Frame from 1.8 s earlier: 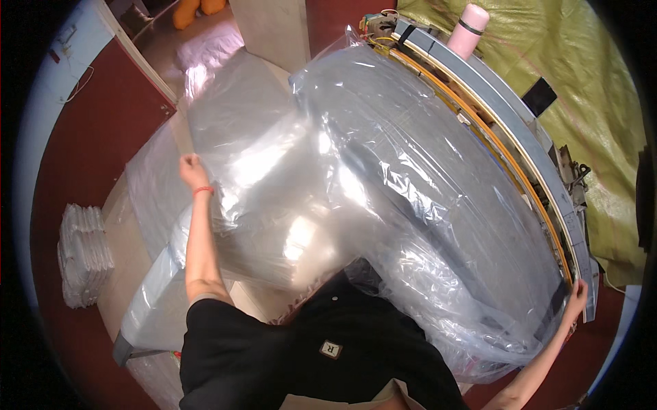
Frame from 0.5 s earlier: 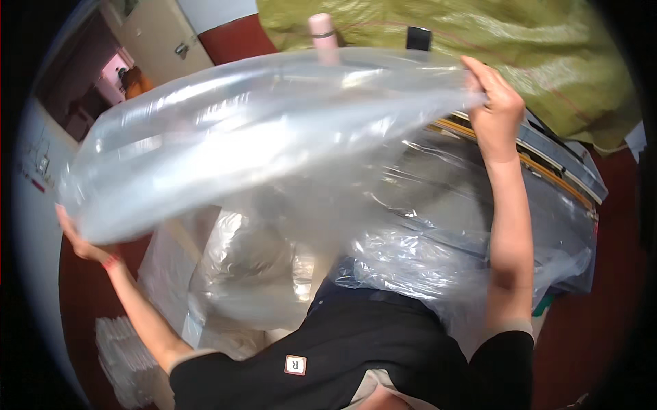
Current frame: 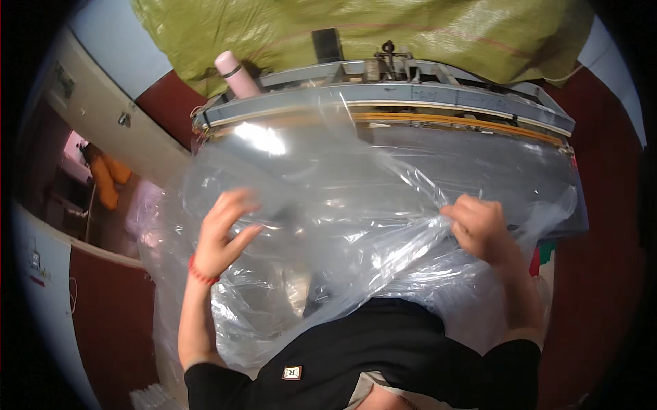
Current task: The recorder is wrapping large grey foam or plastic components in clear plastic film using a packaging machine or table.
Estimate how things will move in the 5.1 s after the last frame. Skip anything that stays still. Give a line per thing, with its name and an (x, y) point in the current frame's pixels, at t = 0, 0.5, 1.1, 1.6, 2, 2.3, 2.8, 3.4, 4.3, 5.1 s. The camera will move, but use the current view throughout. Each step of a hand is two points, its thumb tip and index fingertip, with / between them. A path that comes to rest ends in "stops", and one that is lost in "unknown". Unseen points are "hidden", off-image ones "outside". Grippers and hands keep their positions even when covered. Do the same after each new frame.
large clear plastic film bag: (344, 220) (410, 235) (419, 225) (437, 227) (454, 225) (449, 222) (371, 223) (368, 226) (402, 196) (384, 209)
left hand: (257, 226)/(255, 204) (402, 178)/(406, 170) (440, 151)/(435, 154) (437, 166)/(432, 168) (383, 179)/(381, 179) (305, 189)/(302, 188) (265, 154)/(268, 153) (291, 144)/(289, 142) (237, 128)/(237, 134) (247, 143)/(247, 141)
right hand: (460, 220)/(452, 212) (477, 293)/(474, 289) (450, 151)/(450, 149) (497, 146)/(492, 152) (564, 190)/(566, 193) (566, 186)/(570, 189) (575, 188)/(577, 193) (599, 212)/(597, 212) (547, 140)/(550, 144) (589, 166)/(592, 166)

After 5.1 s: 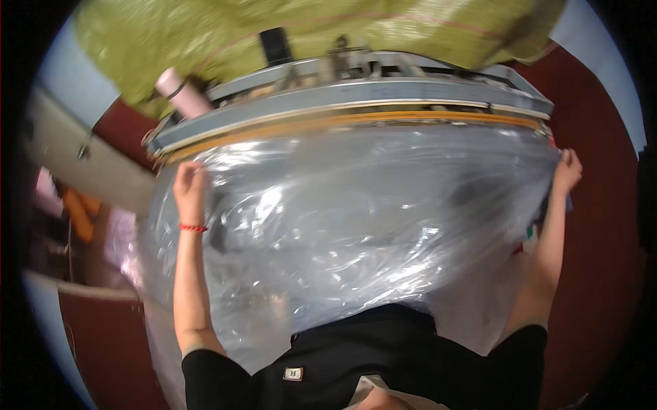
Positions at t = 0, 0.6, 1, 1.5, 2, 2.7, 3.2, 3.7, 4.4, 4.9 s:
large clear plastic film bag: (354, 225) (309, 249) (334, 246) (340, 239) (355, 216) (374, 214) (436, 234) (389, 240) (330, 248) (297, 269)
left hand: (202, 170)/(201, 169) (227, 218)/(218, 208) (242, 244)/(228, 221) (228, 167)/(224, 162) (200, 153)/(204, 157) (196, 152)/(197, 155) (201, 247)/(193, 240) (152, 228)/(146, 219) (318, 117)/(303, 99) (270, 144)/(263, 137)
right hand: (567, 150)/(569, 149) (348, 168)/(352, 164) (505, 181)/(512, 184) (515, 186)/(519, 190) (487, 121)/(487, 123) (493, 124)/(500, 123) (518, 237)/(516, 237) (507, 165)/(510, 147) (424, 177)/(421, 169) (288, 158)/(275, 133)

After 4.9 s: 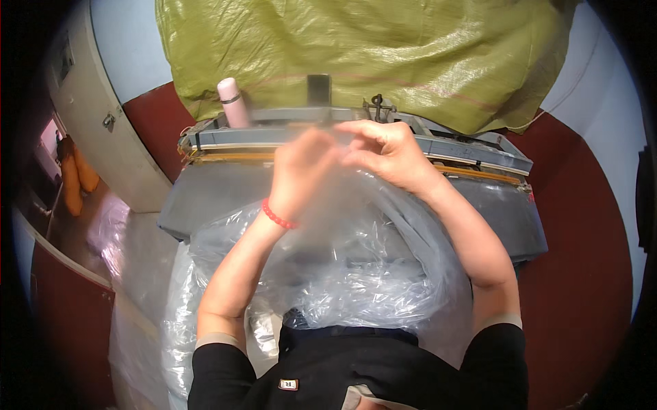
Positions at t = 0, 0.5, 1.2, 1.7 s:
large clear plastic film bag: (334, 246) (355, 260) (330, 247) (379, 249)
left hand: (336, 150)/(333, 144) (273, 310)/(287, 310) (172, 187)/(164, 181) (193, 183)/(186, 182)
right hand: (351, 160)/(345, 142) (506, 193)/(505, 188) (541, 227)/(543, 230) (541, 222)/(544, 227)

